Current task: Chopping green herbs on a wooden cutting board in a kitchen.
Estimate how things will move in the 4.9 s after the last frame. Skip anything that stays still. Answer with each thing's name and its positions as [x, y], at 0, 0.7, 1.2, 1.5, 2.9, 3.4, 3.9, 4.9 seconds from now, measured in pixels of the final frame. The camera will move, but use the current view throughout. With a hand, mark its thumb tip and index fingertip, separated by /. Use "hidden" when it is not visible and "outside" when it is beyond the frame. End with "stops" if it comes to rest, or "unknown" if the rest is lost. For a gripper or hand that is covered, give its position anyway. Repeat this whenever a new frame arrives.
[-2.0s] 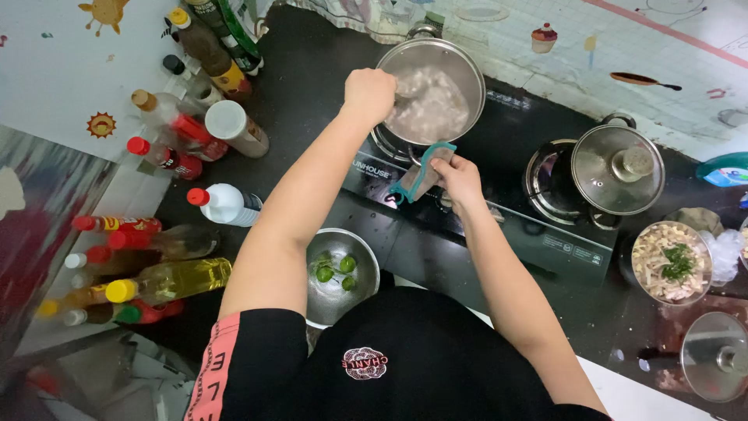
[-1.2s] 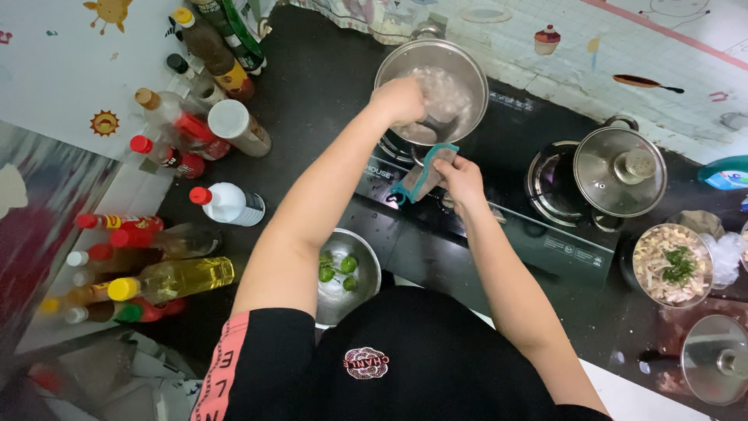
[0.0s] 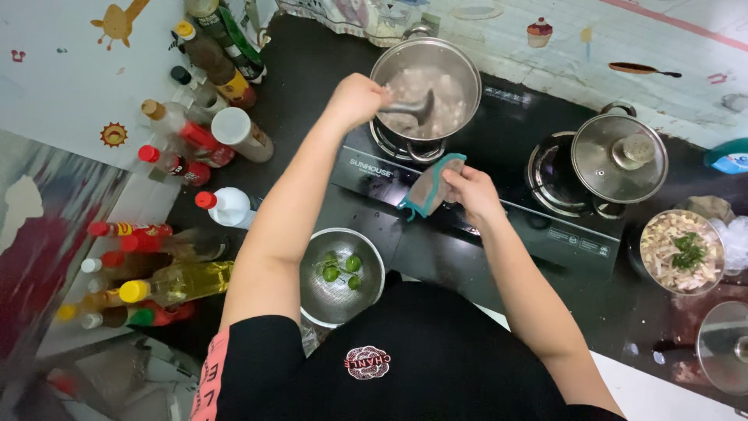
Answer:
grey ladle: [409, 108] [402, 121] [417, 134] [465, 144] outside outside outside outside
teal-edged pot holder: [431, 187] [528, 254] [653, 318] outside hidden hidden hidden hidden
glass pot lid: [729, 347] [729, 347] [729, 347] [729, 347] [729, 347] [729, 347] [729, 347] outside
left hand: [386, 100]/[383, 102] [351, 130]/[352, 132] [370, 148]/[369, 150] [404, 173]/[403, 168] [745, 360]/[734, 344] outside/[739, 346] [725, 382]/[720, 364] [726, 395]/[735, 379]
right hand: [446, 172]/[441, 171] [564, 258]/[553, 249] [694, 350]/[696, 341] outside unknown

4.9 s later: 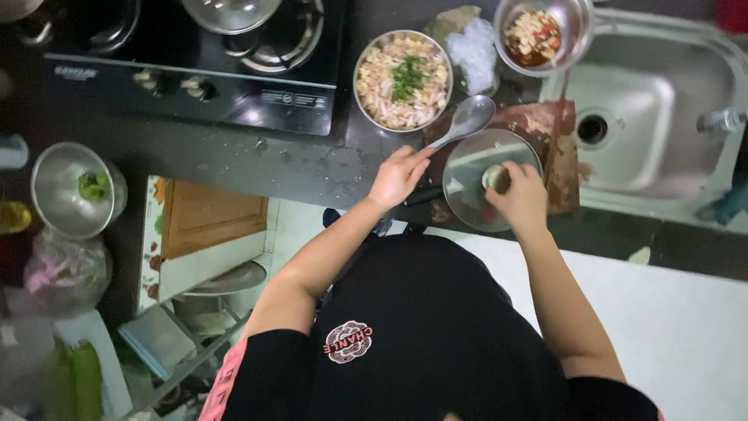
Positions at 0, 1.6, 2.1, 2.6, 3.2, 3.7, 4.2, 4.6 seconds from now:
grey ladle: [453, 131] hidden hidden hidden [454, 149] stops
glass pot lid: [492, 179] [73, 62] [30, 90] [30, 90] hidden hidden hidden hidden
pink plastic bag of herbs: [67, 272] [67, 272] [67, 272] outside [65, 314] [353, 165] [373, 154] [373, 152]
left hand: [425, 164]/[431, 147] [182, 362]/[179, 353] [83, 365]/[72, 358] [21, 348]/[18, 351] [115, 295]/[107, 286] [335, 157]/[337, 148] [304, 191]/[314, 163] [367, 172]/[372, 166]
right hand: [489, 190]/[504, 165] [157, 25]/[162, 10] unknown

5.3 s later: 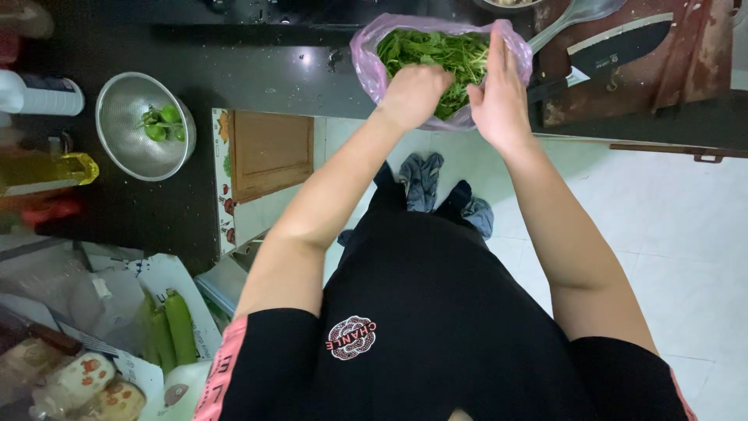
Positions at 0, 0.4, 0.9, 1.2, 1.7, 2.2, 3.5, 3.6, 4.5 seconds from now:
left hand: [435, 87]/[438, 87] [421, 117]/[422, 118] [427, 84]/[431, 74] [422, 73]/[423, 61] [410, 81]/[415, 73] [409, 70]/[404, 57] [407, 58]/[414, 40] [406, 60]/[412, 44] [432, 83]/[434, 64]
right hand: [473, 90]/[500, 32] [484, 93]/[520, 36] [486, 106]/[517, 51] [481, 111]/[503, 60] [479, 120]/[488, 75] [463, 117]/[464, 81] [425, 98]/[435, 70] [430, 98]/[438, 73] [436, 87]/[438, 78]

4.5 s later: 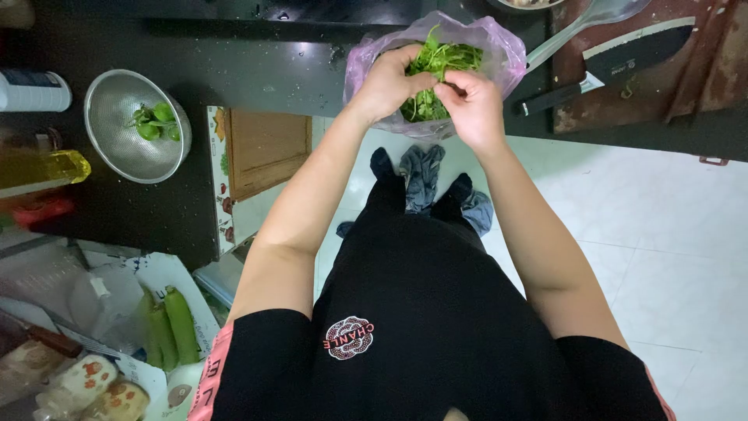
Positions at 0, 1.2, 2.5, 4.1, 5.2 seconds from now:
pink plastic bag of herbs: [437, 72] [437, 72] [437, 72] [437, 72] [401, 84]
bunch of green herbs: [432, 63] [453, 80] [496, 112] [644, 80] [627, 68]
left hand: [435, 82]/[437, 63] [447, 61]/[459, 48] [467, 86]/[463, 72] unknown
right hand: [439, 86]/[441, 77] [451, 96]/[441, 91] [499, 116]/[482, 114] [619, 83]/[628, 78] [465, 104]/[451, 64]

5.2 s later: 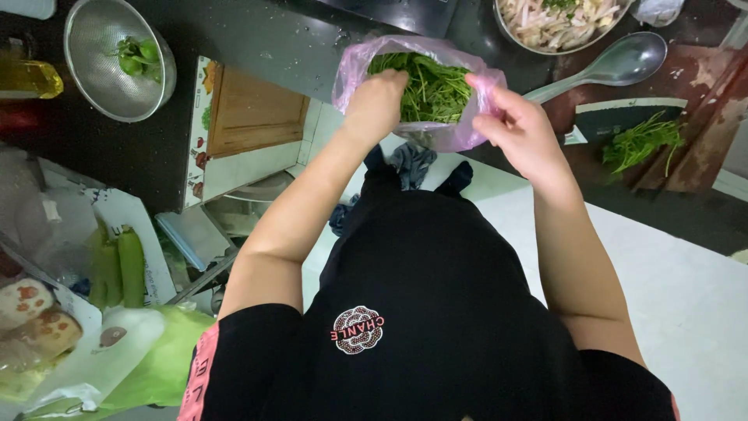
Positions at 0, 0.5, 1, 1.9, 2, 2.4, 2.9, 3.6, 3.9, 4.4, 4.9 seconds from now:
pink plastic bag of herbs: [421, 91] [447, 101] [441, 103] [435, 92] [433, 89] [441, 90] [442, 89] [452, 87] [447, 86] stops
left hand: [390, 99]/[398, 89] [433, 120]/[450, 98] [397, 126]/[397, 128] [425, 98]/[425, 92] [441, 93]/[438, 86] [473, 70]/[474, 64] [431, 88]/[432, 79] [459, 77]/[456, 66] [448, 74]/[453, 71] [430, 83]/[435, 75] [433, 81]/[440, 73]
right hand: [476, 125]/[472, 82] [492, 160]/[509, 99] [498, 169]/[513, 105] [492, 140]/[513, 79] [492, 138]/[512, 80] [506, 145]/[529, 87] [507, 145]/[529, 83] [508, 149]/[527, 88] [510, 146]/[530, 86] [525, 123]/[538, 106] [447, 110]/[456, 85]

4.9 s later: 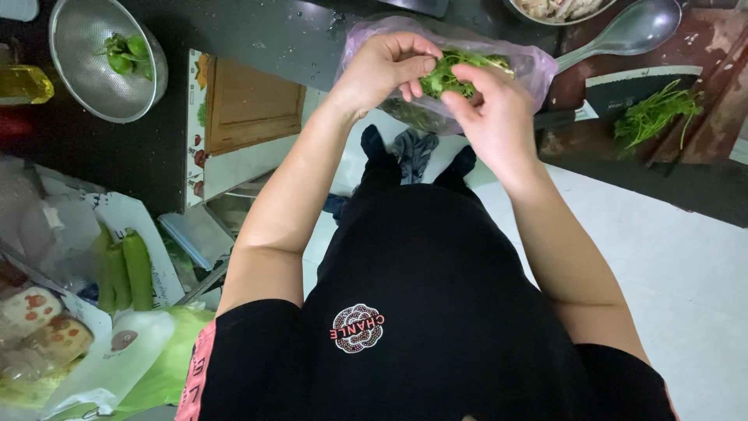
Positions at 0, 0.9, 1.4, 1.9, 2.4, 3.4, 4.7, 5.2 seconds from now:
pink plastic bag of herbs: [446, 72] [443, 73] [422, 81] [437, 76] [448, 70] [455, 69] [447, 73] [447, 73]
leafy herb sprig: hidden hidden hidden hidden hidden hidden [401, 39] [472, 74]
small herb stems: hidden hidden hidden hidden hidden hidden [446, 83] [572, 110]
left hand: [432, 63]/[438, 56] [402, 136]/[406, 135] [369, 145]/[372, 144] [380, 115]/[379, 116] [400, 60]/[402, 62] [406, 52]/[409, 52] [389, 29]/[400, 23] [463, 60]/[473, 57]
right hand: [447, 94]/[456, 67] [454, 92]/[455, 66] [433, 76]/[437, 66] [473, 49]/[467, 42] [460, 53]/[463, 42] [459, 59]/[454, 38] [456, 88]/[444, 42] [608, 110]/[612, 63]

